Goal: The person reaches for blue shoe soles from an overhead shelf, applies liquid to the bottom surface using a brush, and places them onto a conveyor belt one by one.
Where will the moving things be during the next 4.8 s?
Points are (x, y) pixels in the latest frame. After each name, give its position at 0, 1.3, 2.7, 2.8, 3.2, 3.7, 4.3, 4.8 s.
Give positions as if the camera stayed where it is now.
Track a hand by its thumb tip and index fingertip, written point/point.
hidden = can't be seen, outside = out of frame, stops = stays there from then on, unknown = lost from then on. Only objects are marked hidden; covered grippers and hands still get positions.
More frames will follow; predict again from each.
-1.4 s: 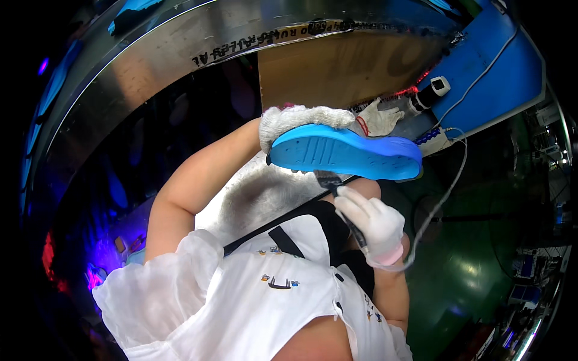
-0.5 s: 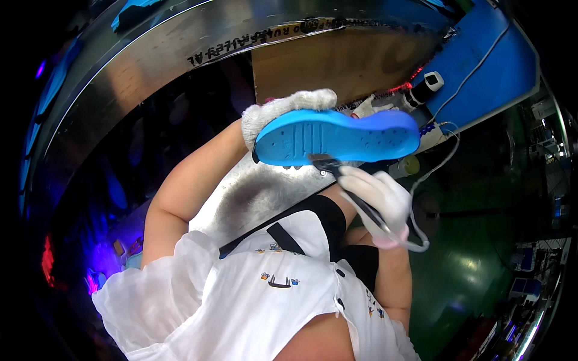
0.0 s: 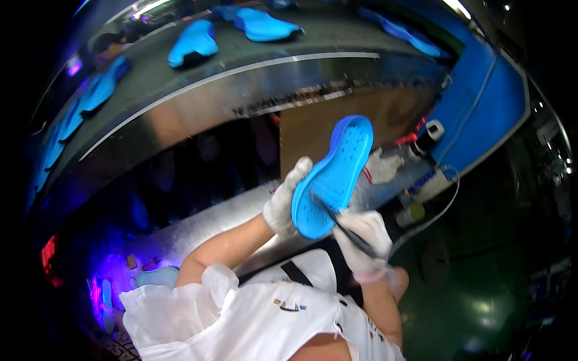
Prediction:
black brush with feed tube: (348, 230) (382, 211) (347, 205) (355, 202) (358, 200) (351, 211) (333, 223) (346, 226)
blue shoe sole: (334, 176) (232, 34) stops
blue shoe sole: hidden (233, 123) (343, 188) (341, 183) (338, 181) (332, 165) (350, 200) (344, 204)
left hand: (303, 159)/(338, 175) (242, 221)/(245, 209) (318, 191)/(341, 188) (313, 183)/(340, 183) (297, 179)/(337, 183) (293, 158)/(338, 168) (332, 163)/(339, 176) (336, 169)/(351, 178)
right hand: (338, 231)/(343, 217) (379, 212)/(384, 205) (341, 198)/(348, 192) (343, 202)/(352, 195) (352, 201)/(357, 196) (336, 214)/(342, 205) (327, 229)/(327, 218) (338, 228)/(340, 215)

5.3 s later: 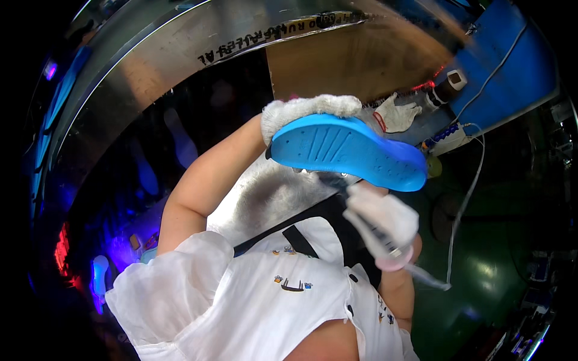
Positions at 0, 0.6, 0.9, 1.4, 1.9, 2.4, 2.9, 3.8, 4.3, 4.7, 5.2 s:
black brush with feed tube: (361, 212) (387, 195) (393, 197) (378, 191) (383, 198) (376, 202) (374, 200) (370, 187) (420, 185) (405, 171) (382, 162)
blue shoe sole: (348, 152) (328, 126) (121, 65) hidden hidden hidden hidden hidden hidden hidden hidden
blue shoe sole: hidden hidden hidden hidden hidden hidden hidden (52, 106) (261, 58) (327, 158) (345, 144)
left hand: (333, 107)/(353, 108) (304, 72)/(318, 88) (87, 72)/(209, 26) outside outside outside outside (66, 102)/(60, 101) (278, 211)/(277, 194) (308, 190)/(304, 179) (320, 138)/(355, 154)
right hand: (355, 209)/(351, 196) (372, 200)/(379, 190) (381, 209)/(396, 196) (370, 200)/(379, 183) (375, 208)/(384, 191) (371, 211)/(378, 195) (370, 210)/(373, 192) (371, 194)/(372, 178) (419, 184)/(420, 174) (413, 170)/(410, 166) (387, 158)/(385, 161)

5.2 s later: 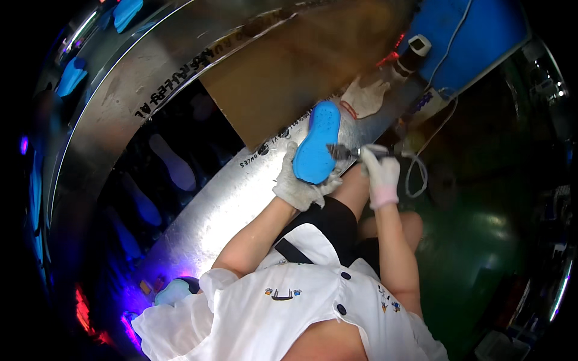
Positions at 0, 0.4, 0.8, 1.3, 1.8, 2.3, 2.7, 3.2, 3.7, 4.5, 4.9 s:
black brush with feed tube: (359, 153) (360, 168) (347, 179) (361, 176) (320, 209) (331, 222) (355, 199) (371, 199) (362, 218) (359, 186) (385, 169)
blue shoe sole: (318, 143) (329, 132) (330, 129) (314, 122) (338, 136) (343, 159) (337, 150) (327, 138) (301, 127) (103, 43) (103, 43)
blue shoe sole: hidden hidden hidden hidden hidden hidden hidden hidden hidden (32, 187) (46, 141)
left hand: (291, 143)/(331, 151) (292, 146)/(336, 143) (295, 154)/(337, 145) (264, 140)/(327, 133) (279, 120)/(335, 131) (302, 133)/(318, 145) (293, 156)/(308, 120) (281, 105)/(307, 126) (231, 149)/(295, 130) (40, 203)/(40, 202) (78, 198)/(67, 197)
right hand: (363, 148)/(363, 150) (346, 162)/(353, 152) (340, 174)/(345, 165) (339, 174)/(348, 160) (323, 221)/(315, 211) (329, 221)/(322, 212) (347, 201)/(347, 188) (362, 203)/(360, 190) (345, 218)/(350, 206) (353, 194)/(357, 177) (377, 170)/(381, 158)

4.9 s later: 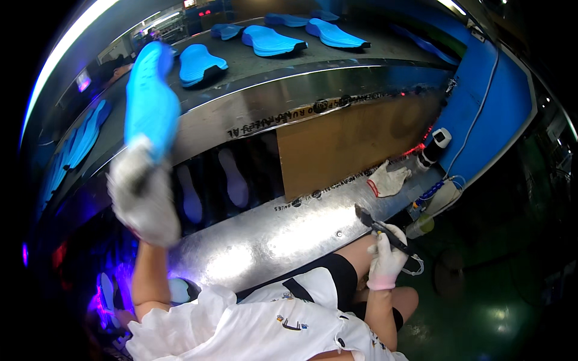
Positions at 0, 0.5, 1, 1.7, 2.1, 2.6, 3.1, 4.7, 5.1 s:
black brush with feed tube: (387, 234) (392, 227) (375, 224) (361, 226) (374, 222) (336, 254) (327, 263) (363, 249) (361, 242)
blue shoe sole: (150, 104) (321, 212) (335, 208) (346, 206) (342, 203) (339, 193) (351, 223) (179, 101) (148, 88)
left hand: (154, 161)/(147, 153) (310, 243)/(313, 227) (311, 197)/(343, 208) (317, 205)/(348, 205) (297, 193)/(345, 198) (301, 173)/(351, 186) (335, 184)/(341, 194) (121, 119)/(188, 84) (202, 123)/(209, 117)
right hand: (380, 234)/(385, 225) (397, 227)/(396, 224) (380, 222)/(378, 222) (350, 225)/(358, 218) (365, 221)/(369, 212) (329, 253)/(331, 247) (323, 265)/(320, 255) (356, 258)/(362, 244) (355, 251)/(361, 236)

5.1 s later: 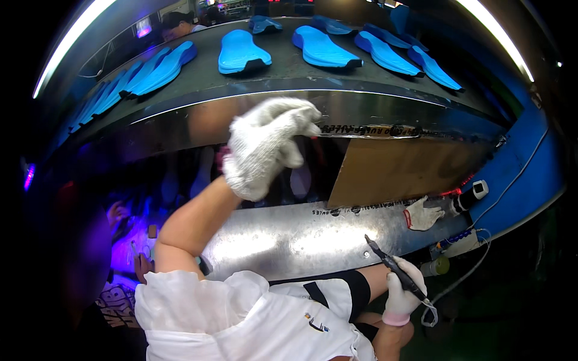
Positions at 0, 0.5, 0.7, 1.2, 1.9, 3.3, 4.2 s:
black brush with feed tube: (396, 269) (390, 267) (406, 268) (429, 271) (382, 256) (379, 265) (379, 282)
blue shoe sole: hidden (146, 69) (176, 58) (365, 228) (365, 232) (386, 246) (384, 237)
left hand: (296, 110)/(300, 106) (152, 86)/(144, 80) (178, 71)/(166, 65) (353, 265)/(351, 258) (354, 214)/(379, 225) (387, 209)/(399, 232) (355, 244)/(390, 214)
right hand: (387, 276)/(397, 264) (386, 274)/(391, 260) (400, 273)/(406, 260) (426, 268)/(429, 264) (376, 248)/(381, 247) (367, 271)/(372, 262) (379, 283)/(382, 272)

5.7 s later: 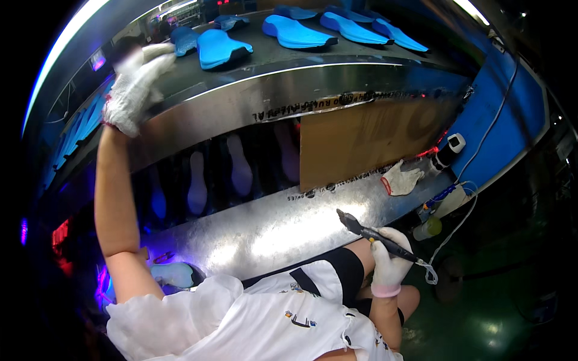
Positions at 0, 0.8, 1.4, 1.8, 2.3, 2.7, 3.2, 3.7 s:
black brush with feed tube: (381, 240) (409, 240) (383, 200) (368, 222) (362, 218) (377, 216) (362, 235) (331, 252)
blue shoe sole: hidden (305, 154) (345, 199) (352, 203) (360, 193) (352, 183) (352, 179) (359, 203)
left hand: (158, 72)/(160, 47) (297, 241)/(305, 232) (324, 184)/(354, 197) (327, 192)/(355, 198) (329, 191)/(358, 193) (314, 179)/(355, 189) (314, 165)/(360, 180) (329, 166)/(360, 192)
right hand: (370, 243)/(378, 231) (403, 235)/(408, 228) (384, 197)/(381, 202) (360, 217)/(367, 211) (358, 211)/(365, 206) (359, 216)/(367, 211) (345, 234)/(352, 224) (331, 253)/(330, 241)

